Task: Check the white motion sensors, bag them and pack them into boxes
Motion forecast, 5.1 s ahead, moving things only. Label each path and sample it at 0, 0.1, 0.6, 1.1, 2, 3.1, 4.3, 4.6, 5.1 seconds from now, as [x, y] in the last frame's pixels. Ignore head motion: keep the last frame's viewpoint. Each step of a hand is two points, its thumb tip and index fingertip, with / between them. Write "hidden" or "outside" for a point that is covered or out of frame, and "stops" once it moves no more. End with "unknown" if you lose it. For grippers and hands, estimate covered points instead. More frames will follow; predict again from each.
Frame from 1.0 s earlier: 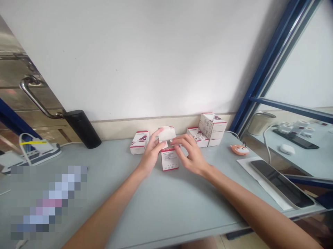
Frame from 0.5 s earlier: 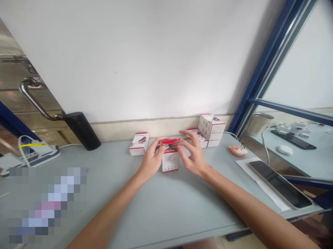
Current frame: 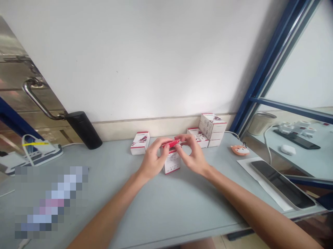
left hand: [168, 145]/[173, 141] [168, 147]/[174, 143] [172, 152]/[177, 147] [171, 152]/[175, 146] [167, 143]/[168, 140] [170, 146]/[169, 142] [166, 141]/[165, 136] stops
right hand: [178, 146]/[179, 143] [177, 146]/[179, 141] [181, 146]/[178, 145] [196, 139]/[194, 137] [197, 138]/[193, 138] [184, 148]/[176, 140] [173, 155]/[178, 156] [174, 158]/[174, 160] [179, 159]/[170, 154]

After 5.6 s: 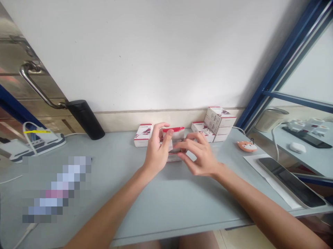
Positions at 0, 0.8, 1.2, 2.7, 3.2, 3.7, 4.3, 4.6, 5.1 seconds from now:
white and red cardboard box: [174, 147] [175, 147] [176, 148] [176, 149] [175, 149] [175, 148] [166, 141] [173, 137] [148, 126]
small white accessory packet: hidden [205, 128] [194, 128] hidden hidden hidden hidden hidden hidden
left hand: [172, 132]/[171, 129] [166, 130]/[163, 126] [168, 135]/[172, 129] [170, 136]/[170, 124] [168, 137]/[177, 132] [174, 142]/[177, 133] [159, 130]/[159, 126] [140, 132]/[140, 126] [135, 131]/[133, 126]
right hand: [181, 153]/[174, 150] [204, 134]/[201, 132] [197, 136]/[195, 131] [186, 138]/[185, 130] [182, 140]/[183, 133] [181, 142]/[180, 141] [173, 152]/[176, 134] [179, 145]/[183, 130] [146, 137]/[145, 126]

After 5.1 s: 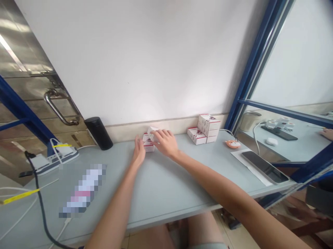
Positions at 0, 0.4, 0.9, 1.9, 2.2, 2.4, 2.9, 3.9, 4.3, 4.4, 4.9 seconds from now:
white and red cardboard box: [196, 136] [196, 136] [194, 132] [176, 140] [179, 140] [177, 140] [177, 138] [175, 137] stops
small white accessory packet: hidden hidden hidden hidden hidden hidden hidden [186, 131] [184, 144] stops
left hand: [141, 139]/[138, 135] [142, 138]/[140, 133] [151, 147]/[142, 132] [176, 152]/[166, 135] [175, 154]/[175, 140] [175, 153]/[175, 140] [171, 150]/[169, 132] [167, 149]/[168, 132] stops
right hand: [151, 142]/[150, 134] [149, 144]/[141, 138] [192, 137]/[191, 133] [175, 139]/[175, 133] [187, 128]/[183, 129] [181, 132]/[179, 133] [178, 138]/[173, 136] [187, 132]/[185, 132] [185, 134]/[182, 133] [183, 136]/[179, 135] [180, 142]/[173, 143]

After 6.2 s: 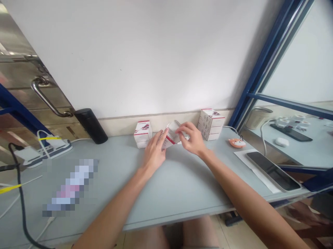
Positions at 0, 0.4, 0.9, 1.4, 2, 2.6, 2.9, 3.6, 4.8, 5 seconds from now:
white and red cardboard box: [170, 138] [172, 142] [174, 140] [172, 137] [175, 131] [165, 132] stops
white motion sensor: hidden hidden [182, 129] [181, 128] [203, 116] [169, 141] [172, 141] [172, 143] [164, 152] [165, 150]
clear plastic bag: hidden hidden [183, 128] [181, 126] [199, 116] [171, 138] [176, 138] [178, 139] [169, 131] [169, 131]
left hand: [162, 148]/[167, 129] [163, 150]/[175, 134] [168, 148]/[173, 133] [168, 145]/[171, 131] [168, 136]/[175, 130] [163, 141]/[168, 143] [166, 146]/[171, 145] [171, 149]/[176, 151] [163, 145]/[170, 147] [159, 142]/[171, 144]
right hand: [182, 133]/[176, 133] [182, 140]/[178, 144] [191, 127]/[188, 126] [188, 122]/[188, 120] [203, 115]/[208, 111] [178, 128]/[176, 131] [179, 128]/[178, 132] [180, 126]/[180, 131] [187, 127]/[188, 124] [180, 130]/[177, 132]

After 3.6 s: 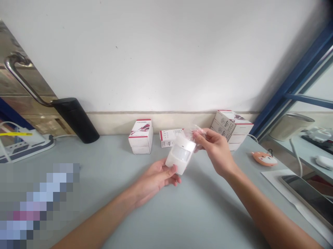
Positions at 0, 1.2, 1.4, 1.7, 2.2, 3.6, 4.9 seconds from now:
white motion sensor: [180, 155] [167, 165] [168, 164] [169, 166] [172, 168] [179, 177] [169, 167]
clear plastic bag: [185, 146] [174, 134] stops
left hand: [178, 165]/[183, 165] [166, 156]/[175, 158] [161, 152]/[177, 155] [165, 154]/[181, 165] [167, 160]/[180, 158] [171, 164]/[185, 180] [163, 159]/[175, 167]
right hand: [194, 133]/[192, 138] [200, 133]/[201, 129] [191, 137]/[186, 138] [180, 145]/[176, 159] [186, 142]/[181, 148] [268, 105]/[257, 113] [189, 144]/[193, 154]

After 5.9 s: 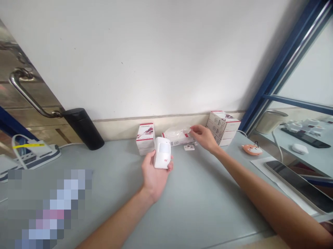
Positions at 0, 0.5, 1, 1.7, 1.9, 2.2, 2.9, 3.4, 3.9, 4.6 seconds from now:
white motion sensor: [162, 153] [171, 158] [174, 160] [174, 159] [173, 159] stops
clear plastic bag: [180, 134] [186, 136] [187, 135] [183, 132] [180, 136] [178, 136] [178, 137] [176, 133] [179, 138] [179, 136]
left hand: [158, 152]/[165, 151] [167, 154]/[177, 156] [169, 152]/[174, 142] [169, 151]/[175, 142] [168, 150]/[174, 142] [169, 151]/[175, 142] [169, 151]/[176, 144] [167, 151]/[175, 150] [169, 152]/[175, 149] [169, 149]/[174, 150]
right hand: [190, 132]/[190, 131] [196, 132]/[194, 132] [199, 131]/[197, 130] [202, 131]/[200, 124] [191, 139]/[187, 135] [189, 140]/[185, 137] [189, 142]/[185, 136] [186, 147]/[178, 143] [188, 144]/[187, 135] [184, 152]/[177, 146]

